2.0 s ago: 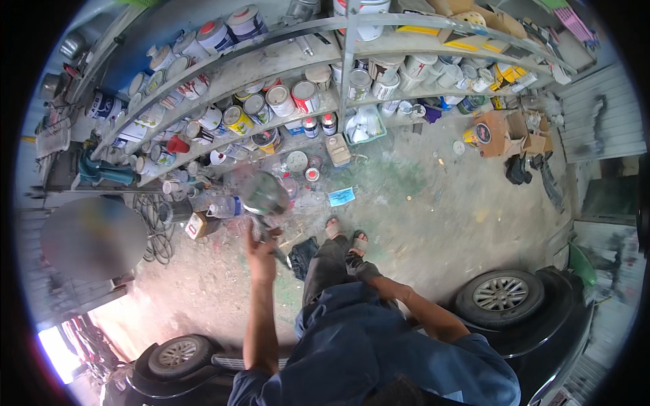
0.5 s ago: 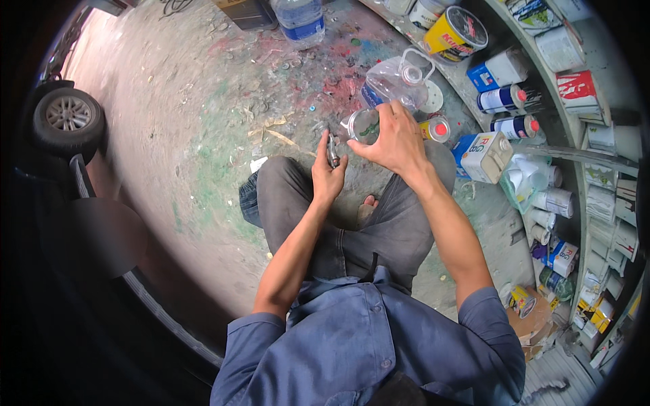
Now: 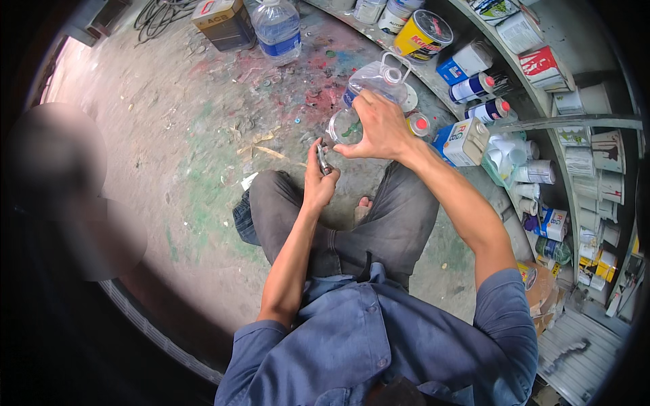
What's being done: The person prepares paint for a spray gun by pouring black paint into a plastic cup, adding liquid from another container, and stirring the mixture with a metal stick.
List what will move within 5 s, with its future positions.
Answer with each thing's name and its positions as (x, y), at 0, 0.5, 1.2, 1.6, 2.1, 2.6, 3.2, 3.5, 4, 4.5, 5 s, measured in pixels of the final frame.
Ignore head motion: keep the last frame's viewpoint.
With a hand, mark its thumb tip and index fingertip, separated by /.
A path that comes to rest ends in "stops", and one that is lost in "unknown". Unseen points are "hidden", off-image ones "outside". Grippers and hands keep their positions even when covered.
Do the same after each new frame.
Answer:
metal spray gun with cup: (335, 142) (322, 127) (309, 138) (316, 135) (318, 143) (322, 145) (310, 131) (292, 118) (237, 74) (187, 77) (184, 79)
round metal spray gun lid: (347, 127) (355, 97) (329, 169) stops
small spray gun nozzle cap: hidden hidden hidden hidden hidden hidden (332, 103) (355, 97) hidden hidden hidden
left hand: (333, 172)/(319, 141) (318, 160)/(306, 128) (303, 162)/(289, 140) (308, 156)/(293, 131) (306, 162)/(300, 135) (309, 167)/(307, 136) (301, 162)/(284, 132) (296, 164)/(287, 132) (240, 104)/(239, 102) (188, 102)/(189, 106) (183, 103)/(187, 102)
right hand: (343, 145)/(362, 113) (356, 126)/(356, 82) (351, 128)/(351, 113) (346, 160)/(322, 134) (355, 176)/(334, 145) (351, 176)/(342, 157) (345, 127)/(342, 111) (359, 104)/(359, 90) (355, 99)/(352, 90) (337, 105)/(332, 94) (335, 97)/(330, 86)

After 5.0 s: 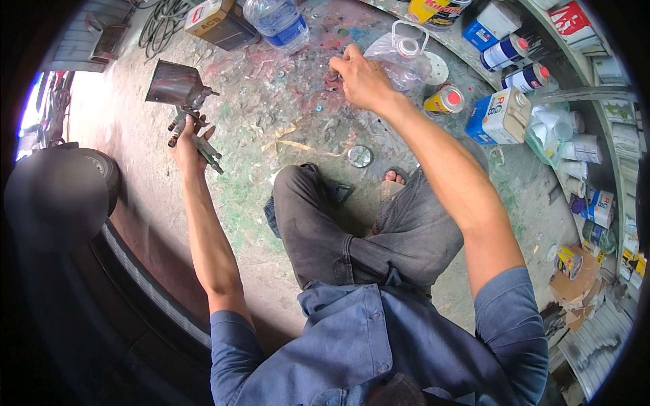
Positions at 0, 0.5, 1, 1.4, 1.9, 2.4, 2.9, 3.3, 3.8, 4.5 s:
metal spray gun with cup: (183, 93) (196, 109) (220, 103) (231, 99) (236, 99) (248, 100) (249, 99) (250, 99) (251, 95) (261, 95)
small spray gun nozzle cap: hidden (315, 68) (308, 73) (300, 83) (304, 90) (301, 93) (303, 91) (300, 93) (303, 90) hidden
left hand: (188, 117)/(192, 114) (207, 130)/(219, 106) (236, 124)/(246, 100) (248, 125)/(260, 99) (249, 125)/(258, 102) (255, 128)/(260, 105) (255, 126)/(260, 108) (256, 123)/(260, 108) (256, 125)/(261, 105) (265, 122)/(269, 106)
right hand: (348, 81)/(339, 70) (307, 80)/(301, 60) (305, 87)/(298, 66) (306, 97)/(300, 70) (297, 85)/(302, 75) (302, 94)/(301, 85) (305, 90)/(298, 75) (300, 85)/(304, 75) (308, 76)/(306, 83) (315, 72)/(306, 80)

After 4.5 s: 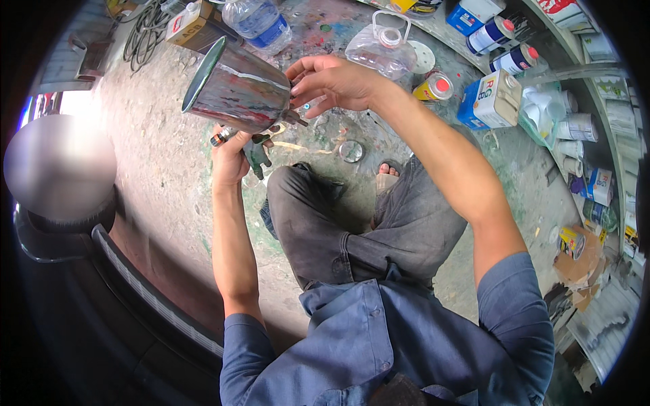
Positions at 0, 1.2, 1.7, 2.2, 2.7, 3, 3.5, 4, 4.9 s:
metal spray gun with cup: (244, 99) (258, 110) (257, 113) (258, 134) (252, 144) (254, 149) (209, 235) (200, 242) (209, 218)
small spray gun nozzle cap: hidden (297, 100) (299, 102) (296, 104) (293, 114) (272, 112) (225, 206) (219, 210) hidden
dark denim rag: (327, 189) (327, 189) (327, 189) (327, 189) (327, 189) (327, 189) (294, 195) (296, 198) (297, 187)
left hand: (250, 126)/(253, 110) (251, 134)/(251, 119) (248, 139)/(247, 119) (241, 139)/(243, 126) (242, 148)/(242, 131) (241, 163)/(233, 145) (231, 242)/(224, 235) (225, 244)/(222, 236) (235, 220)/(222, 219)
right hand: (295, 71)/(287, 80) (286, 88)/(293, 106) (287, 91)/(295, 108) (287, 93)/(294, 115) (282, 108)/(291, 124) (279, 101)/(290, 122) (312, 185)/(315, 171) (317, 184)/(315, 177) (323, 182)/(324, 179)

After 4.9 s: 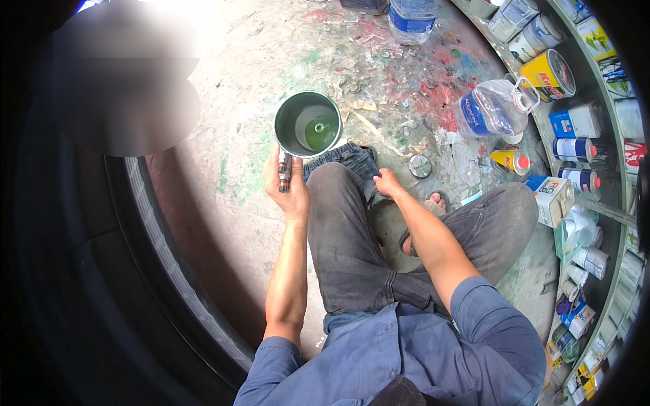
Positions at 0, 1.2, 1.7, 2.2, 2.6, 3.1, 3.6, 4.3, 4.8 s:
metal spray gun with cup: (304, 132) (343, 90) (330, 71) stops
dark denim rag: (350, 165) (384, 163) (384, 163) (384, 163) (384, 163) (384, 163) (384, 163) hidden hidden
empty clear Aquafina jug: (493, 110) (493, 110) (493, 110) (493, 109) (531, 165) (533, 268) (520, 278) stops
left hand: (296, 156)/(283, 146) (299, 116)/(301, 112) (319, 93)/(314, 90) (333, 151)/(327, 141) (317, 167)/(318, 161) (329, 161)/(329, 155) (338, 165)/(336, 158) (348, 159)/(341, 147) (356, 155)/(347, 147)
right hand: (374, 176)/(376, 174) (373, 143)/(375, 129) (507, 184)/(528, 172) (498, 125)/(516, 122) (541, 179)/(552, 181) (532, 275)/(537, 285) (504, 277)/(513, 289) (474, 145)/(462, 145) (535, 37)/(561, 38)

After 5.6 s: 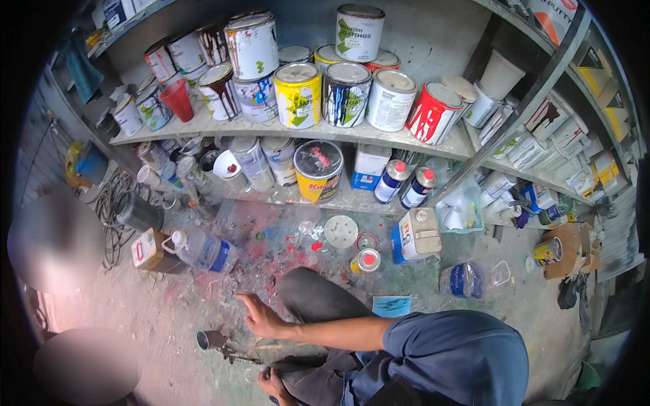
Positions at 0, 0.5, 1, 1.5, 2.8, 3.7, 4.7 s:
dark denim rag: hidden (284, 369) (287, 360) (285, 396) stops
lavender-labelled paint can with grey lid: (277, 149) (277, 149) (277, 149) (279, 147) (264, 239) (267, 244) (267, 244)
left hand: (275, 368)/(270, 368) (283, 396)/(277, 397) (285, 385)/(279, 383) (287, 361)/(278, 361) (286, 360)/(277, 360) (289, 367)/(281, 365) unknown
right hand: (245, 317)/(238, 295) (305, 369)/(292, 359) (299, 361)/(298, 359) (269, 182)/(275, 155) (265, 251)/(256, 218) (281, 165)/(288, 133) (282, 170)/(292, 143)

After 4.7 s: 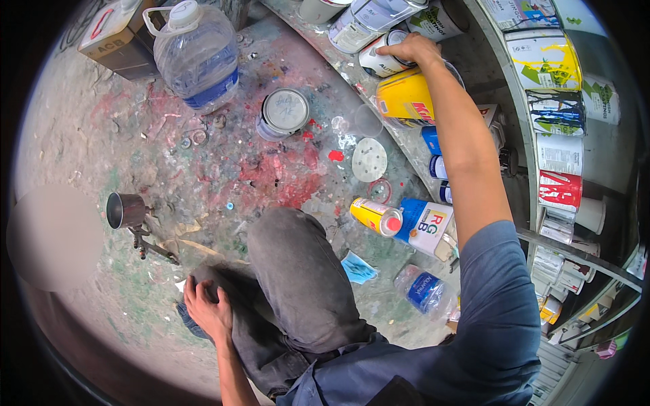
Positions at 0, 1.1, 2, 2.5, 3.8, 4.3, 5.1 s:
white paint can with handwritten lid: (385, 56) (376, 60) (293, 193) stops
clear plastic cup: (365, 122) (365, 122) (365, 122) (352, 135) (188, 284) (196, 275) (196, 274)
right hand: (380, 54)/(410, 42) (378, 69)/(405, 34) (294, 210)/(309, 161) (362, 137)/(364, 137) (299, 290)/(289, 285) (326, 318)/(311, 301) (293, 207)/(312, 183)

